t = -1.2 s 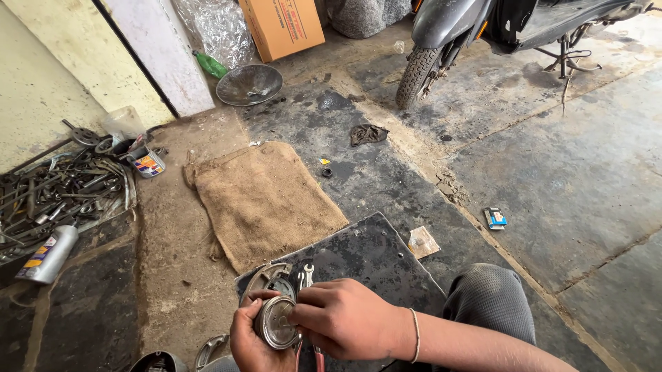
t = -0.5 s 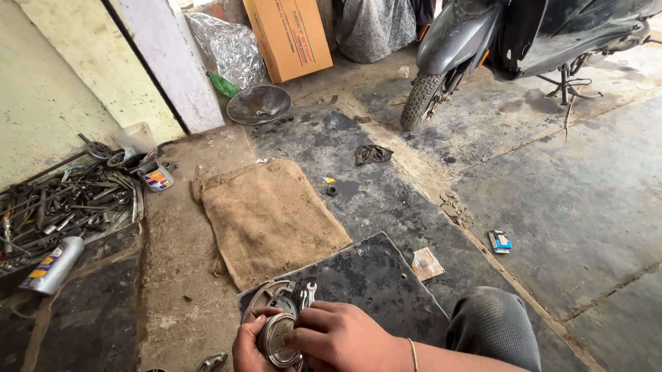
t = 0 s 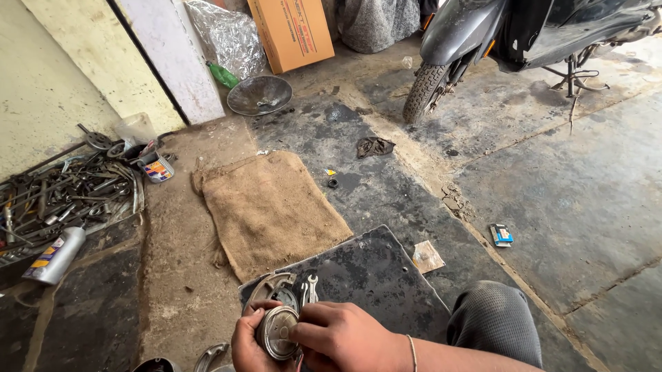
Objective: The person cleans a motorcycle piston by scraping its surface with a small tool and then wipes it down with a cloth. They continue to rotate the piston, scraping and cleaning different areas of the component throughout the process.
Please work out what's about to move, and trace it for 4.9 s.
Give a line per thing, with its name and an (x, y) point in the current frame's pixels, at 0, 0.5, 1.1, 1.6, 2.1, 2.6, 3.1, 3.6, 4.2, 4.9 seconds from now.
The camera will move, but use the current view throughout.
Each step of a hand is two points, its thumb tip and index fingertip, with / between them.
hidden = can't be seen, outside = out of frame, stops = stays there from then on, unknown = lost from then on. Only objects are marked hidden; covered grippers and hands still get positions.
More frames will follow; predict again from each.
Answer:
small scraping tool: (288, 335) (286, 331) (284, 331) (285, 339) (301, 321) (295, 322) (292, 329) (291, 331) (290, 323) (287, 344)
right hand: (311, 357)/(297, 341) (304, 354)/(292, 337) (300, 362)/(292, 343) (303, 353)/(289, 338) (311, 336)/(301, 328) (306, 349)/(298, 332) (305, 353)/(297, 337) (303, 350)/(295, 333) (305, 351)/(296, 334) (300, 353)/(289, 337)

